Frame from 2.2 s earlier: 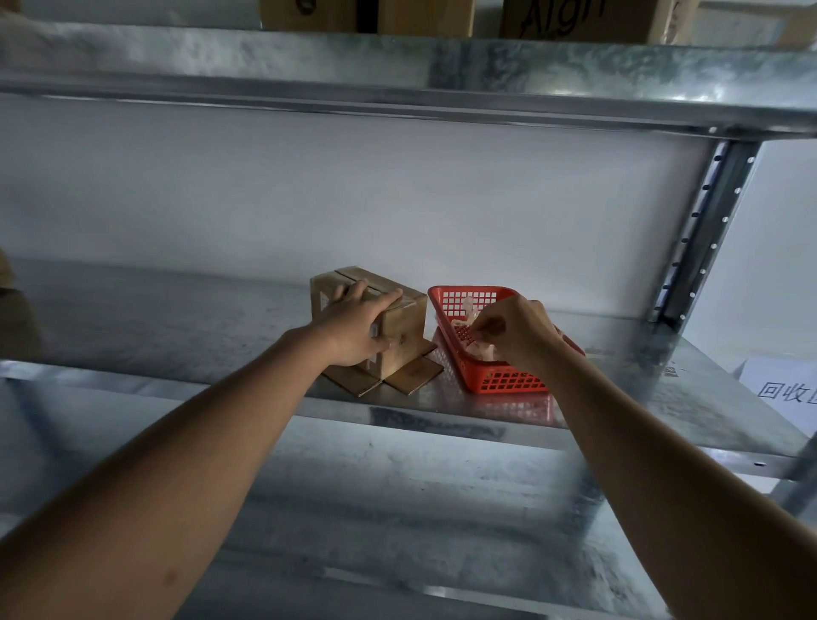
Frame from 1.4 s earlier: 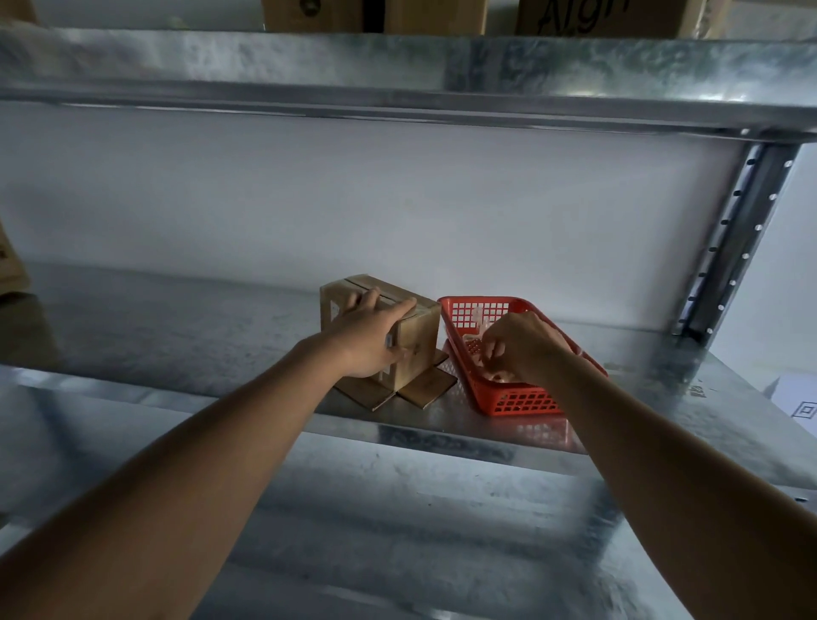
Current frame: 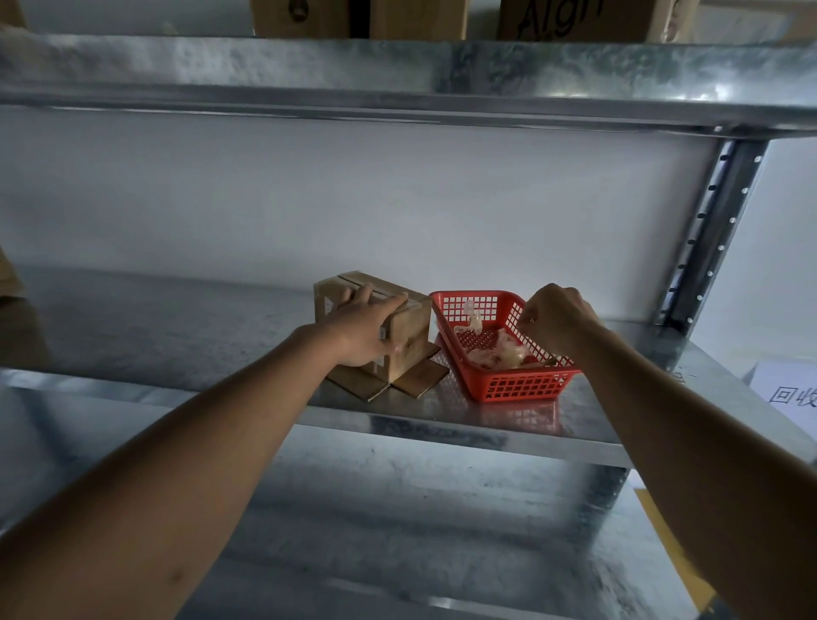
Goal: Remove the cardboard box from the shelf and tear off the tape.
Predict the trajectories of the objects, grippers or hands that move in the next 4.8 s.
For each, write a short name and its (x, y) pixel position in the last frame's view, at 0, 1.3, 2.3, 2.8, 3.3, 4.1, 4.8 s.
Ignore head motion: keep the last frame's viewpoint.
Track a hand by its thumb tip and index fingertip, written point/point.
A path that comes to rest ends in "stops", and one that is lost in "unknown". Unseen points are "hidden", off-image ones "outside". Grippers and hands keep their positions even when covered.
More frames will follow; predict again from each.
small cardboard box: (377, 331) (324, 336) (323, 327) stops
left hand: (402, 344)/(403, 289) (285, 297)/(322, 300) (316, 292)/(338, 285) stops
right hand: (527, 326)/(523, 325) (380, 299)/(361, 284) (360, 330)/(364, 313) (361, 321)/(358, 320) (365, 319)/(358, 321) (350, 312)/(351, 309) (346, 315)/(348, 313)

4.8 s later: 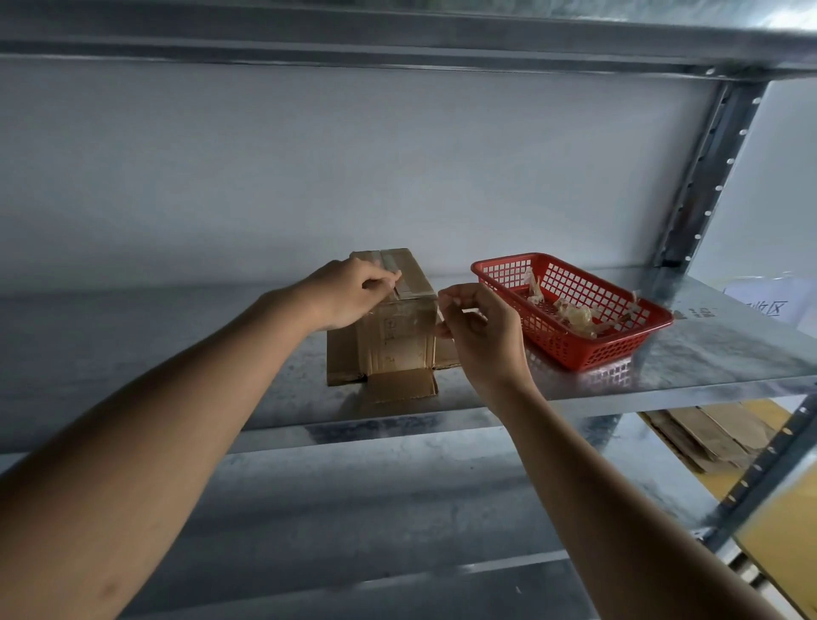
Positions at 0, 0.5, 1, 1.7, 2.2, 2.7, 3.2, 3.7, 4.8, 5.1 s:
left hand: (392, 280)/(399, 274) (398, 277)/(407, 270) (407, 275)/(409, 265) (405, 275)/(408, 264) (389, 279)/(402, 288) (411, 309)/(392, 289) (419, 309)/(393, 290) (421, 309)/(390, 295) (396, 305)/(395, 284) (397, 306)/(395, 285)
right hand: (441, 305)/(442, 302) (458, 303)/(456, 282) (460, 313)/(454, 314) (454, 314)/(472, 304) (407, 337)/(407, 279) (436, 319)/(451, 289) (436, 309)/(449, 297) (440, 303)/(452, 297) (420, 311)/(445, 308) (420, 307)/(442, 308)

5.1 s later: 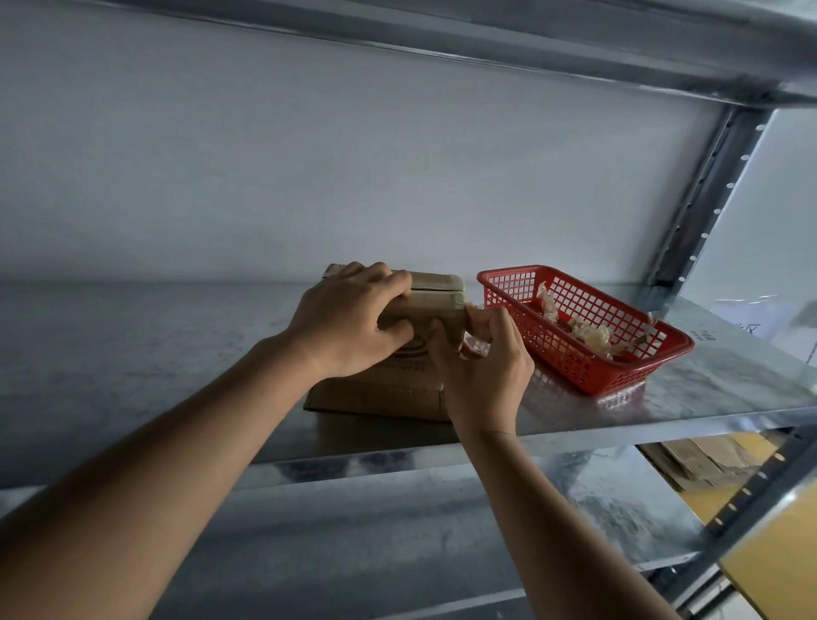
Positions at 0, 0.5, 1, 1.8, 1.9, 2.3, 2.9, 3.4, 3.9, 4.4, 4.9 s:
small cardboard box: (392, 343) (390, 338) (394, 339) (394, 338) (394, 338) (392, 337) (399, 336) (401, 336) (412, 350) (414, 346) (435, 340)
strip of clear tape: (448, 317) (439, 316) (446, 323) (457, 329) (456, 330) (447, 317) (481, 314) (485, 307) (512, 292) (524, 284) (534, 288)
left hand: (410, 319)/(407, 294) (408, 317)/(409, 295) (411, 311)/(414, 292) (408, 307)/(413, 291) (415, 308)/(413, 292) (404, 307)/(413, 290) (416, 313)/(413, 289) (419, 319)/(412, 292) (433, 295)/(411, 306) (494, 310)/(447, 287) (484, 327)/(464, 287)
right hand: (438, 322)/(462, 323) (442, 319)/(464, 314) (456, 321)/(469, 303) (450, 317)/(462, 320) (448, 320)/(458, 321) (447, 318)/(460, 322) (500, 312)/(512, 311) (487, 313)/(483, 294) (513, 291)/(522, 273) (501, 280)/(502, 269) (493, 289)/(479, 290)

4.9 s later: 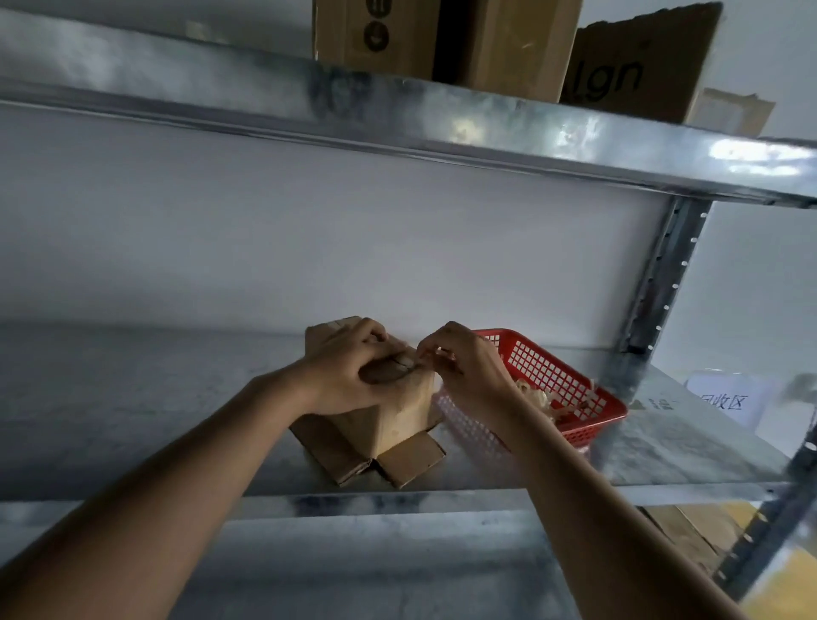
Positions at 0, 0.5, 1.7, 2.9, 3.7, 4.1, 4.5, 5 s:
small cardboard box: (373, 396) (367, 390) (413, 387) (415, 387) (403, 396) (389, 396) stops
strip of clear tape: (421, 359) (446, 341) (508, 376) (515, 379) stops
strip of clear tape: hidden hidden hidden hidden (422, 380) (434, 372) stops
left hand: (409, 387)/(408, 349) (377, 382)/(395, 348) (431, 373)/(442, 340) (430, 374)/(444, 342) (427, 386)/(419, 341) (425, 384)/(410, 341) stops
right hand: (432, 353)/(419, 353) (451, 335)/(449, 332) (511, 373)/(511, 391) (529, 348)/(529, 328) (437, 374)/(441, 355) (438, 379)/(443, 368) (443, 374)/(447, 367) (441, 369)/(442, 369)

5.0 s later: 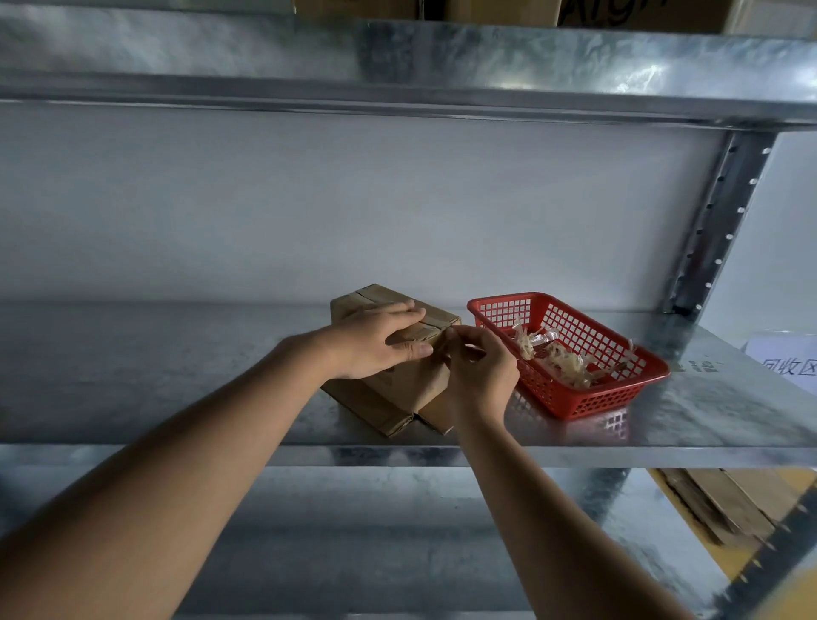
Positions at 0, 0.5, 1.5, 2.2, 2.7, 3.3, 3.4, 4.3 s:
small cardboard box: (394, 358) (396, 358) (403, 367) (368, 374) (330, 361) (326, 353) (329, 352) (359, 348)
strip of clear tape: (444, 332) (447, 336) (419, 322) (395, 303) (375, 304) (395, 324) (392, 319) (405, 287)
left hand: (432, 347)/(423, 308) (431, 348)/(423, 305) (402, 360)/(420, 326) (403, 350)/(373, 325) (341, 321)/(329, 305) (378, 319)/(348, 313) (389, 328)/(355, 310) (382, 332)/(382, 303)
right hand: (450, 330)/(451, 329) (457, 330)/(448, 340) (431, 318)/(427, 318) (421, 303)/(413, 304) (437, 275)/(429, 274) (392, 342)/(389, 318) (398, 326)/(391, 315) (418, 301)/(422, 297)

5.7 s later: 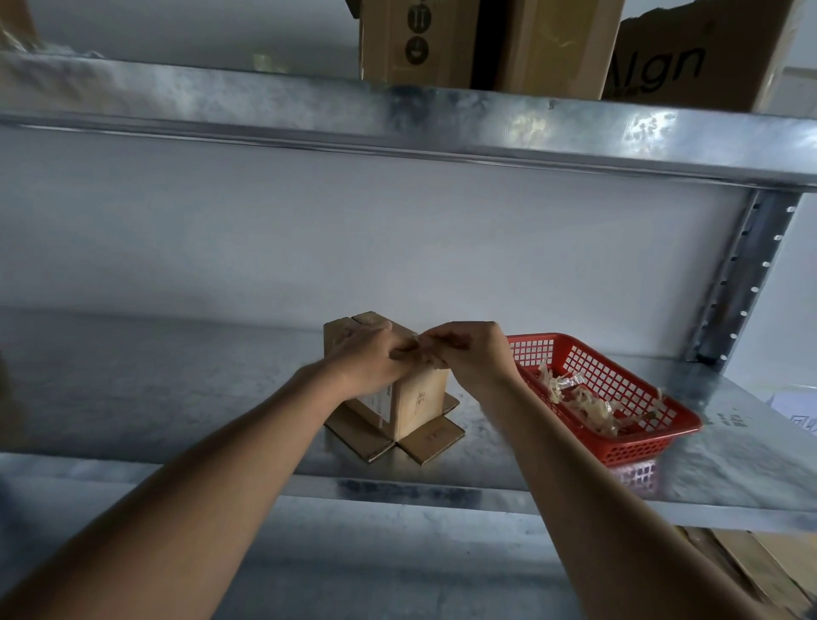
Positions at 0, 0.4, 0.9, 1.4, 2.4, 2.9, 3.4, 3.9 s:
small cardboard box: (388, 381) (389, 382) (388, 382) (394, 380) (455, 379) (448, 390) (447, 389) (439, 388)
strip of clear tape: (423, 345) (424, 339) (421, 339) (455, 313) (568, 348) hidden hidden hidden
left hand: (428, 352)/(425, 359) (423, 340)/(428, 355) (416, 343)/(427, 360) (426, 349)/(416, 329) (491, 356)/(474, 328) (451, 363)/(454, 329) (440, 397)/(419, 323) (432, 390)/(410, 322)
right hand: (425, 343)/(421, 340) (428, 349)/(419, 331) (420, 351)/(412, 336) (460, 308)/(463, 302) (565, 342)/(564, 349) (470, 363)/(466, 349) (508, 344)/(501, 338) (443, 390)/(456, 341)

